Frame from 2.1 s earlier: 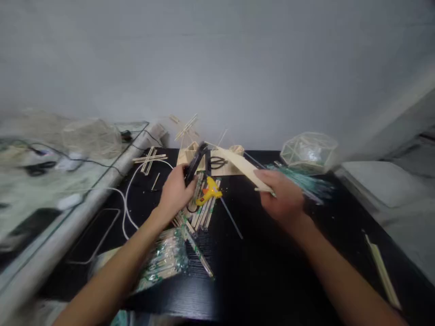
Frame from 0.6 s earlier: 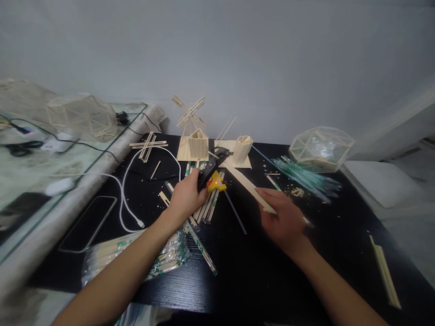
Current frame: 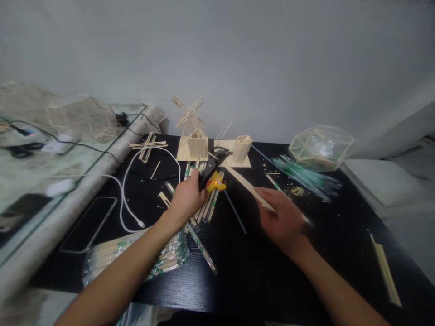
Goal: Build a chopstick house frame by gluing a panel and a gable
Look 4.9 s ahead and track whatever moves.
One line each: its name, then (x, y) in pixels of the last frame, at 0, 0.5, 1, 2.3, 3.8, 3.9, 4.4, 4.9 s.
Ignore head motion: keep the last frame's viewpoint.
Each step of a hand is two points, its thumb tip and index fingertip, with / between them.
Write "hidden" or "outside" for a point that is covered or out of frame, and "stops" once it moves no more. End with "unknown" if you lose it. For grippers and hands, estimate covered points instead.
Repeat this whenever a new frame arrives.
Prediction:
black cutting pliers: (211, 169) (209, 172) (210, 173) (205, 171) (203, 162) (204, 163) (195, 160) (205, 168)
flat chopstick panel: (249, 187) (250, 189) (253, 191) (269, 188) (245, 206) (245, 206) (250, 191) (255, 187)
left hand: (200, 189)/(200, 179) (204, 183)/(196, 182) (213, 180)/(200, 188) (209, 176)/(197, 190) (214, 181)/(211, 180) (214, 181)/(211, 180) (210, 175)/(206, 175) (207, 178)/(198, 163)
right hand: (260, 201)/(255, 193) (260, 199)/(254, 192) (265, 203)/(258, 197) (280, 185)/(282, 184) (257, 197)/(254, 195) (257, 197)/(254, 194) (264, 193)/(260, 189) (265, 193)/(260, 189)

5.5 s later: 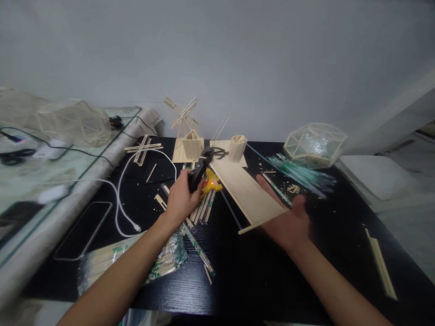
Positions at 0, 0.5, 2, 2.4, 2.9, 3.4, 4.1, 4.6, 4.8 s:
black cutting pliers: (199, 172) (201, 174) (215, 183) (214, 184) (214, 183) (213, 183) (214, 181) (204, 175) (206, 176)
flat chopstick panel: (246, 191) (243, 204) (251, 233) (251, 235) (252, 231) (251, 231) (254, 225) (246, 222) (245, 223)
left hand: (202, 180)/(195, 175) (202, 183)/(197, 178) (210, 192)/(210, 181) (210, 193)/(211, 184) (206, 194)/(204, 191) (211, 192)/(200, 190) (213, 190)/(201, 194) (206, 182)/(196, 195) (209, 184)/(198, 196)
right hand: (294, 188)/(258, 178) (265, 200)/(250, 181) (248, 206)/(240, 203) (248, 207)/(240, 201) (247, 205)/(242, 206) (246, 205)/(238, 204) (246, 204)/(236, 208) (249, 201)/(245, 197) (248, 201)/(243, 196)

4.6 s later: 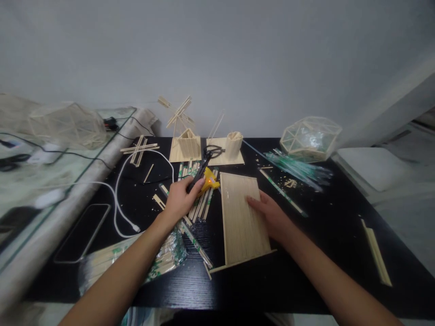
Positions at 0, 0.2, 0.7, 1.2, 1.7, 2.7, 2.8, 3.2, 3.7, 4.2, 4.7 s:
black cutting pliers: (200, 173) (202, 174) (201, 174) (194, 167) (179, 166) (208, 182) (209, 183) stops
flat chopstick panel: (243, 218) (242, 219) (248, 198) (245, 218) (227, 201) (234, 218) (234, 222) (239, 229) (244, 231) (256, 235) (256, 233)
left hand: (203, 180)/(193, 194) (205, 182)/(195, 194) (204, 182)/(200, 192) (207, 179)/(207, 192) (205, 186)/(195, 181) (212, 191)/(207, 174) (213, 192)/(209, 176) (212, 192)/(206, 186) (209, 192)/(202, 191) (207, 192)/(204, 185) (204, 194)/(200, 191)
right hand: (245, 197)/(241, 193) (244, 197)/(240, 193) (254, 190)/(256, 184) (262, 223)/(261, 229) (253, 195)/(261, 190) (244, 199)/(237, 196) (242, 200)/(235, 199) (243, 202)/(233, 201) (243, 201)/(235, 203) (243, 204)/(233, 208) (243, 203)/(233, 211)

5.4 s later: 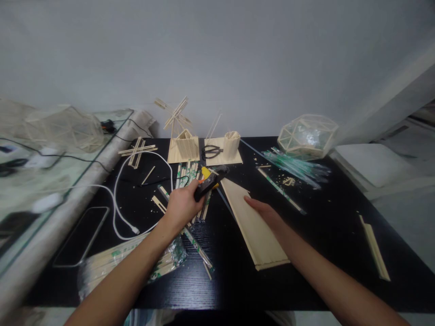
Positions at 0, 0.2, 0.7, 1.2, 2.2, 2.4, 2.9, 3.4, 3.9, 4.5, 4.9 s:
black cutting pliers: (209, 183) (207, 180) (198, 174) (200, 174) (201, 175) (196, 172) (206, 182) (207, 183) stops
flat chopstick panel: (253, 225) (252, 227) (239, 227) (237, 229) (258, 228) (248, 222) (239, 222) (245, 226) stops
left hand: (202, 193)/(198, 190) (202, 190)/(196, 188) (203, 181)/(197, 188) (210, 189)/(202, 196) (213, 185)/(211, 196) (205, 181)/(204, 182) (208, 189)/(205, 179) (209, 190)/(206, 181) (207, 191)/(205, 181) (206, 190)/(201, 188) (205, 190)/(200, 187)
right hand: (243, 201)/(230, 211) (242, 202)/(230, 211) (237, 201)/(236, 202) (236, 202)/(235, 205) (233, 208)/(221, 210) (241, 197)/(234, 202) (240, 198)/(235, 196) (241, 198)/(235, 198) stops

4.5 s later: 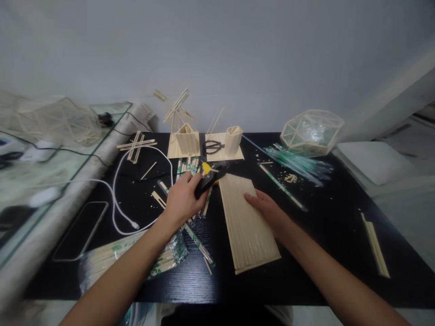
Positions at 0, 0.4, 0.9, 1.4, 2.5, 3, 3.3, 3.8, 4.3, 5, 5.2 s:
black cutting pliers: (210, 178) (211, 178) (210, 178) (210, 177) (197, 167) (195, 165) (194, 164) (202, 170) (201, 169) (190, 164) (189, 164)
flat chopstick panel: (247, 223) (247, 224) (254, 221) (255, 219) (235, 220) (236, 219) (236, 219) (237, 219) (237, 218) (271, 206) (264, 227)
left hand: (206, 186)/(202, 184) (206, 186)/(200, 183) (201, 188)/(199, 182) (202, 187)/(198, 185) (211, 183)/(201, 192) (208, 181)/(203, 183) (206, 180)/(204, 178) (210, 186)/(207, 188) (211, 185)/(206, 188) (205, 177)/(200, 179) (205, 177)/(201, 180)
right hand: (243, 195)/(239, 197) (242, 196)/(238, 198) (241, 196)/(232, 202) (241, 196)/(236, 209) (234, 201)/(235, 194) (236, 200)/(236, 193) (236, 200)/(236, 193) (235, 200)/(236, 193) (239, 195)/(236, 193) (290, 229)/(272, 217) (277, 248)/(260, 240)

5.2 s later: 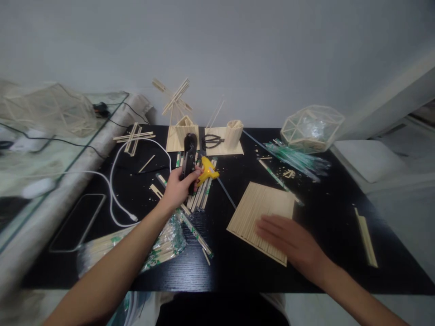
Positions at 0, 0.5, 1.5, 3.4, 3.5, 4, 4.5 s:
black cutting pliers: (189, 157) (188, 156) (167, 141) (141, 177) stops
flat chopstick panel: (262, 220) (264, 225) (264, 225) (261, 221) (260, 222) (264, 218) (240, 213)
yellow hot glue gun: (208, 169) (208, 169) (208, 169) (210, 153) (213, 161) (205, 165) (195, 162)
left hand: (205, 170)/(200, 173) (203, 170)/(201, 172) (172, 152)/(169, 162) (209, 162)/(204, 163) (213, 168)/(212, 170) (209, 170)/(210, 173) (199, 164)/(203, 167)
right hand: (274, 240)/(258, 232) (285, 233)/(264, 227) (230, 207)/(228, 203) (270, 219)/(270, 197) (268, 217)/(268, 194) (270, 198)/(274, 201) (255, 236)/(245, 233)

